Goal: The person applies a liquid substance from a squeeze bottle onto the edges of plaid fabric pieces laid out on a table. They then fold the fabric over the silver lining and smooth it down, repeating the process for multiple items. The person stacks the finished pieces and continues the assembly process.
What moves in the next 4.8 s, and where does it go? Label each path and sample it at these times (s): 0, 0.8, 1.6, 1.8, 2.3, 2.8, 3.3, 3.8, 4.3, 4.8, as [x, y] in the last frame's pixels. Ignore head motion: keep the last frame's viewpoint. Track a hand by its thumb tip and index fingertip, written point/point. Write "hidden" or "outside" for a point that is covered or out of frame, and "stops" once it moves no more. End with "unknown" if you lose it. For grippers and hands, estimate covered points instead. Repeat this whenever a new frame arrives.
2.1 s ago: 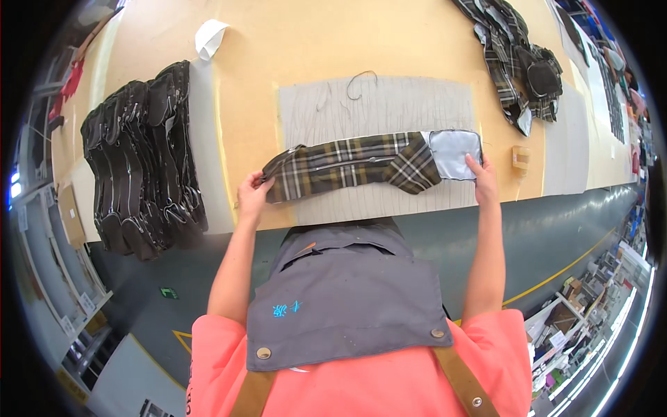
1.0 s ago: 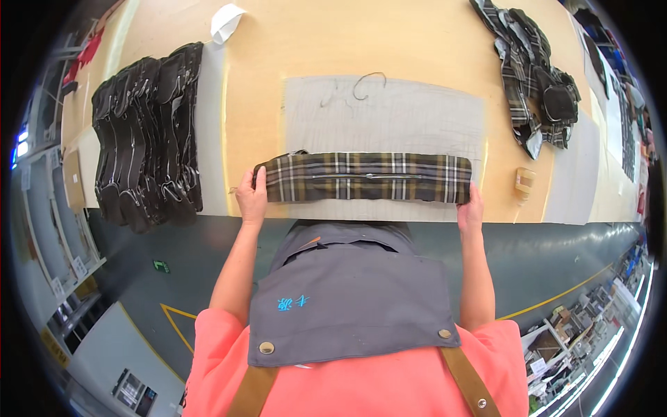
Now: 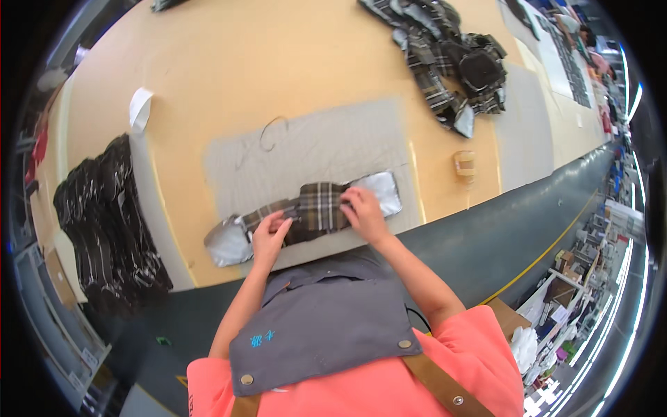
plaid fabric piece with silver-lined ends: hidden [418, 71] [315, 149] [297, 164] [302, 161] [307, 158] [308, 159] [299, 169] [296, 171] [292, 173]
left hand: [289, 223]/[281, 213] [290, 181]/[284, 173] [248, 155]/[245, 157] [226, 196]/[219, 197] [258, 177]/[235, 159] [264, 179]/[234, 161] [253, 177]/[233, 158] [198, 200]/[208, 190] [211, 195]/[205, 196] [224, 190]/[228, 184]
right hand: [341, 210]/[342, 197] [428, 76]/[428, 67] [387, 134]/[395, 115] [381, 137]/[386, 119] [357, 148]/[370, 124] [397, 132]/[402, 124] [397, 131]/[402, 123] [396, 137]/[401, 135] [398, 141]/[397, 137] [359, 154]/[358, 150]

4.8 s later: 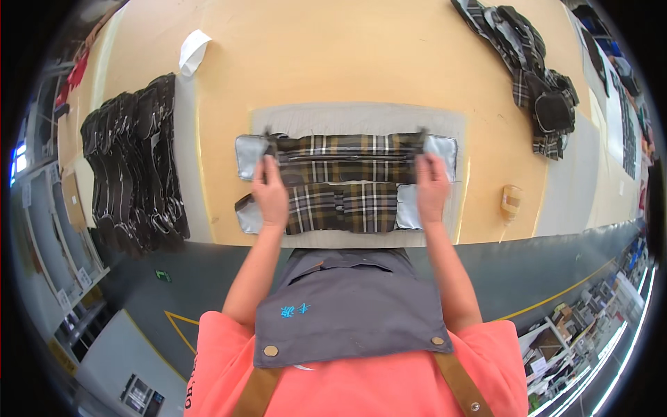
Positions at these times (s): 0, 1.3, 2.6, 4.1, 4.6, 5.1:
plaid fabric piece with silver-lined ends: hidden [557, 78] [344, 89] [355, 102] stops
plaid fabric piece with silver-lined ends: hidden hidden [550, 123] [550, 123] [563, 134] hidden
left hand: [271, 157]/[276, 150] [370, 167]/[363, 142] [262, 87]/[234, 80] [358, 124]/[351, 106] [344, 131]/[341, 117] [368, 131]/[367, 118]
right hand: [421, 160]/[420, 155] [575, 72]/[575, 68] [431, 101]/[444, 93] [469, 110]/[490, 97] [583, 148]/[587, 144] unknown

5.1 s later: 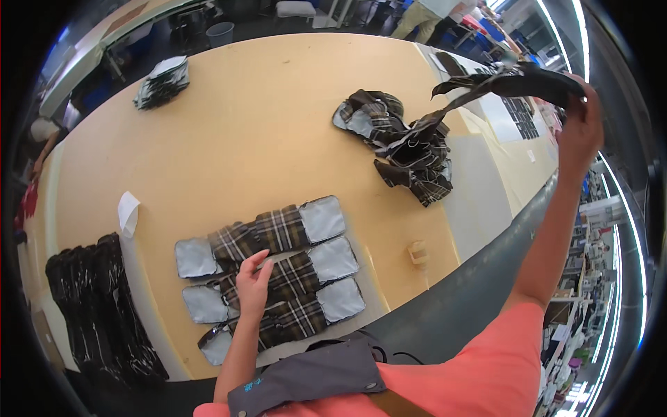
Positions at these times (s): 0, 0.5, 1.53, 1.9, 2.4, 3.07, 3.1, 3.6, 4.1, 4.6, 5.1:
plaid fabric piece with silver-lined ends: [474, 92] [327, 209] [237, 201] [241, 197] [246, 198] stops
plaid fabric piece with silver-lined ends: hidden hidden hidden hidden hidden [413, 140] [421, 137] [458, 112] [308, 104] [241, 164] [241, 165]
left hand: [270, 262]/[266, 252] [267, 239]/[265, 231] [184, 227]/[175, 227] [184, 211]/[186, 216] [258, 215]/[242, 198] [255, 252]/[246, 239] [252, 253]/[243, 240] [253, 250]/[245, 238] [184, 175]/[193, 170] [175, 183]/[168, 182] [166, 185]/[160, 188]
right hand: [573, 93]/[572, 76] [513, 107]/[505, 85] [269, 196]/[267, 190] [306, 171]/[303, 170] [336, 169]/[340, 160] [427, 122]/[425, 120] [444, 119]/[441, 116] [524, 69]/[521, 58] [292, 60]/[288, 46] [306, 139]/[313, 123] [310, 124]/[309, 127]

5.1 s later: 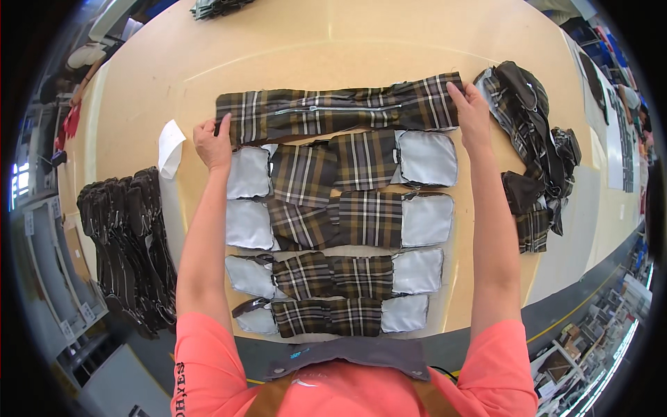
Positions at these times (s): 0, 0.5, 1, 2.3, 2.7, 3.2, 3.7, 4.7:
squeeze bottle of amber glue: [498, 284] [498, 284] [498, 284] [528, 153] [498, 118] [483, 110] [454, 100] [452, 109]
left hand: [226, 117]/[218, 118] [325, 111]/[317, 105] outside [404, 131]/[405, 103] [385, 135]/[384, 105] [388, 134]/[383, 103] stops
right hand: [450, 84]/[446, 86] [339, 109]/[340, 87] [507, 227]/[515, 211] [539, 161]/[530, 145] [518, 131]/[506, 116] [506, 119]/[492, 108] [469, 106]/[473, 93] [461, 118]/[475, 102]

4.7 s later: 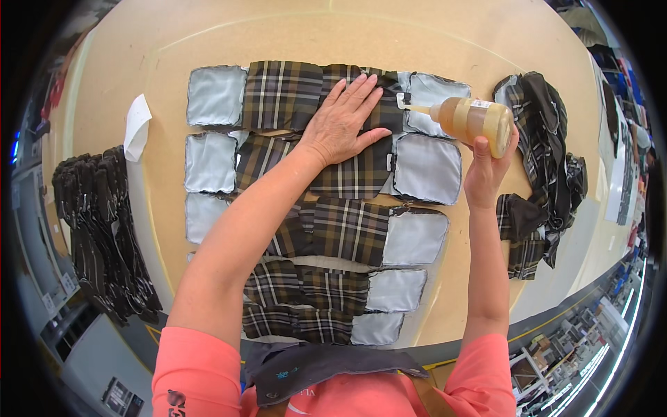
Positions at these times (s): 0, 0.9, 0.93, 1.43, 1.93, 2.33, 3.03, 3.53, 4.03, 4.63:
squeeze bottle of amber glue: [474, 122] [610, 286] [609, 293] [539, 197] [509, 166] [517, 176] [492, 237] [463, 223] [459, 225] [486, 361]
left hand: [386, 130]/[380, 89] [379, 130]/[373, 92] [381, 136]/[377, 99] [377, 171]/[377, 140] unknown
right hand: [480, 133]/[498, 114] [581, 181]/[557, 139] [581, 189]/[558, 147] [503, 147]/[506, 131] [491, 141]/[490, 127] [496, 137]/[491, 124] [480, 210]/[494, 181] [454, 212]/[480, 181] [452, 207]/[483, 176] [515, 271]/[503, 237]

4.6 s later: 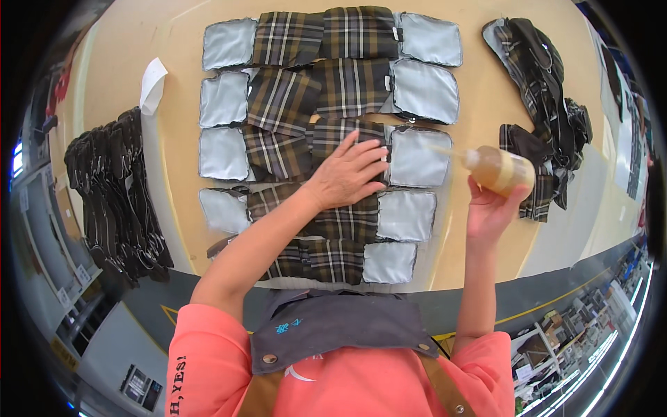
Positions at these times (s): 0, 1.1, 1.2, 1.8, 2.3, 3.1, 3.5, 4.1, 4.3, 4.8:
squeeze bottle of amber glue: [501, 171] [446, 176] [455, 170] [500, 232] [442, 235] [431, 234] [455, 236] [419, 275] [420, 276] [412, 272]
left hand: [381, 188]/[387, 166] [365, 185]/[368, 162] [365, 187]/[368, 163] [379, 241]/[388, 222] [359, 241]/[364, 223] [356, 239]/[360, 221] [356, 242]/[362, 226] [342, 277]/[352, 260] [339, 274]/[347, 259] unknown
right hand: [524, 186]/[508, 157] [454, 189]/[464, 168] [481, 181]/[462, 159] [520, 252]/[505, 218] [451, 255]/[462, 223] [437, 255]/[452, 222] [476, 253]/[457, 226] [426, 293]/[441, 265] [426, 292]/[441, 265] [419, 286]/[432, 262]

